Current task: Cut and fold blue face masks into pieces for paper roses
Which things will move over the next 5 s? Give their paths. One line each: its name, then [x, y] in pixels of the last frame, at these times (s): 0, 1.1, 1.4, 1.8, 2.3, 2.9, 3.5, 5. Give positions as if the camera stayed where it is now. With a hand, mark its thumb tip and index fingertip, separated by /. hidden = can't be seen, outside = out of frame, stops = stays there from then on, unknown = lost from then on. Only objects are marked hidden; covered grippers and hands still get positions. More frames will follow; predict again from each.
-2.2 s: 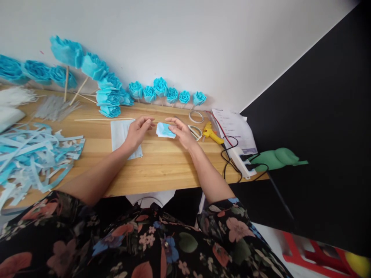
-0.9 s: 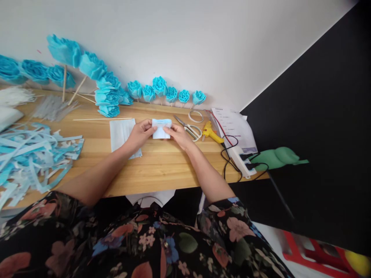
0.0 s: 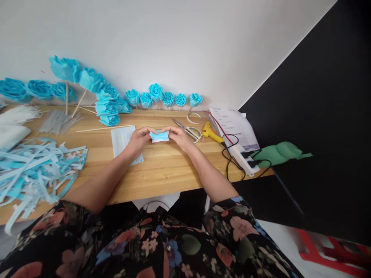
small folded blue mask piece: [159, 137] [160, 137] [160, 136] [161, 135] [161, 134] [161, 132] [161, 132] [166, 132]
left hand: [157, 135]/[155, 135] [159, 136]/[163, 132] [160, 138]/[162, 136] [160, 139]/[157, 140] [160, 137]/[157, 138] [160, 135]/[159, 135] [157, 132]/[155, 136] [152, 129]/[154, 127]
right hand: [166, 135]/[161, 133] [162, 137]/[163, 137] [162, 135]/[164, 134] [160, 136]/[162, 135] [160, 134]/[164, 136] [163, 130]/[170, 135] [162, 131]/[165, 133] [164, 129]/[163, 121]

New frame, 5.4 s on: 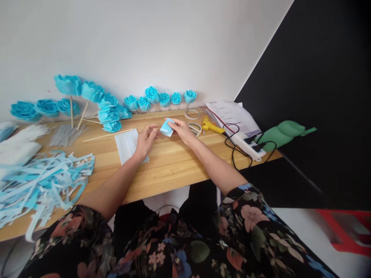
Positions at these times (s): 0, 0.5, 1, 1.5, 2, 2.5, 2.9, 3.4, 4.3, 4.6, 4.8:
small folded blue mask piece: [168, 127] [163, 130] [163, 132] [163, 131] [166, 128] [167, 135] [167, 129] [168, 129] [167, 129] [167, 125] [168, 125]
left hand: [157, 128]/[158, 127] [161, 133]/[156, 124] [162, 133]/[155, 120] [162, 130]/[159, 135] [152, 124]/[155, 128] [149, 123]/[153, 127] [152, 124]/[154, 127] [159, 128]/[160, 129] [154, 130]/[154, 127] [155, 129]/[155, 126] [159, 130]/[158, 125]
right hand: [167, 122]/[163, 120] [163, 128]/[160, 118] [161, 131]/[166, 133] [163, 131]/[163, 130] [164, 127]/[164, 125] [165, 135]/[159, 127] [164, 128]/[162, 120] [166, 123]/[162, 121] [165, 132]/[163, 127] [166, 125]/[165, 121] [167, 122]/[165, 115]

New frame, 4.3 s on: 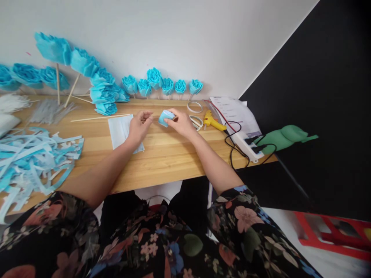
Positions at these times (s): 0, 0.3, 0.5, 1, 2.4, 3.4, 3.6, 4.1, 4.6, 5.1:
left hand: [153, 117]/[153, 114] [154, 117]/[154, 114] [158, 118]/[158, 112] [159, 117]/[159, 113] [157, 115]/[156, 116] [154, 115]/[154, 113] [160, 118]/[160, 113] [164, 122]/[164, 114] [159, 119]/[156, 114] [160, 124]/[159, 118]
right hand: [165, 121]/[163, 115] [166, 113]/[165, 109] [168, 110]/[167, 102] [168, 112]/[164, 105] [164, 117]/[165, 117] [168, 111]/[166, 105] [168, 109]/[165, 107] [170, 106]/[163, 110] [166, 108]/[160, 113] [162, 120]/[159, 110]

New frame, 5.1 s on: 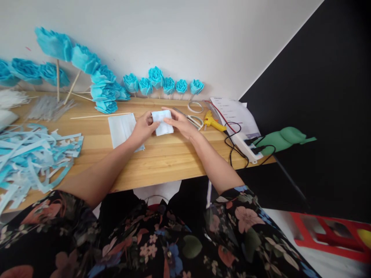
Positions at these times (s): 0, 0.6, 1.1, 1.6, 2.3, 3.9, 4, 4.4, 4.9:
left hand: [161, 123]/[159, 117] [159, 120]/[154, 107] [162, 123]/[161, 121] [160, 123]/[159, 120] [162, 120]/[157, 122] [159, 124]/[158, 113] stops
right hand: [163, 119]/[160, 109] [161, 126]/[157, 114] [163, 119]/[162, 104] [163, 122]/[165, 121] stops

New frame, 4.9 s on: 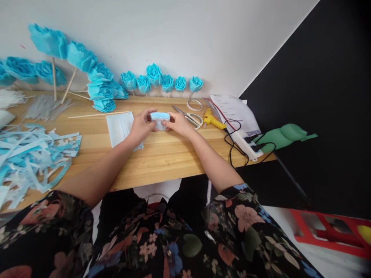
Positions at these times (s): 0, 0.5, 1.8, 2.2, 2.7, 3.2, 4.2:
small folded blue mask piece: [160, 120] [161, 119] [162, 117] [165, 116] [163, 115] [164, 119] [167, 126]
left hand: [157, 123]/[157, 111] [157, 119]/[155, 110] [161, 117]/[158, 121] [161, 116]/[157, 124] [163, 119]/[160, 114] [167, 127]/[163, 114] [160, 132]/[167, 136]

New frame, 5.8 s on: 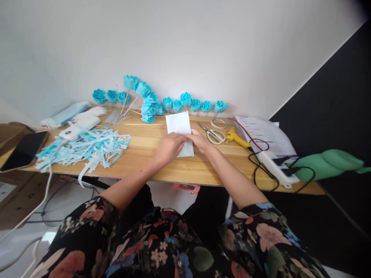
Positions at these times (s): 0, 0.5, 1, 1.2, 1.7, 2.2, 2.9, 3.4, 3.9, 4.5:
flat pleated pale blue face mask: [180, 133] [187, 129] [192, 126] [192, 126] [193, 125] [192, 125] [185, 126] [185, 131] [183, 135] [182, 133]
right hand: [180, 133]/[179, 134] [188, 129]/[187, 128] [192, 127]/[192, 126] [192, 127]/[192, 126] [193, 126]/[193, 125] [193, 125]/[193, 125] [191, 124]/[190, 126] [191, 122]/[190, 129] [193, 121]/[191, 128] [197, 119]/[191, 126]

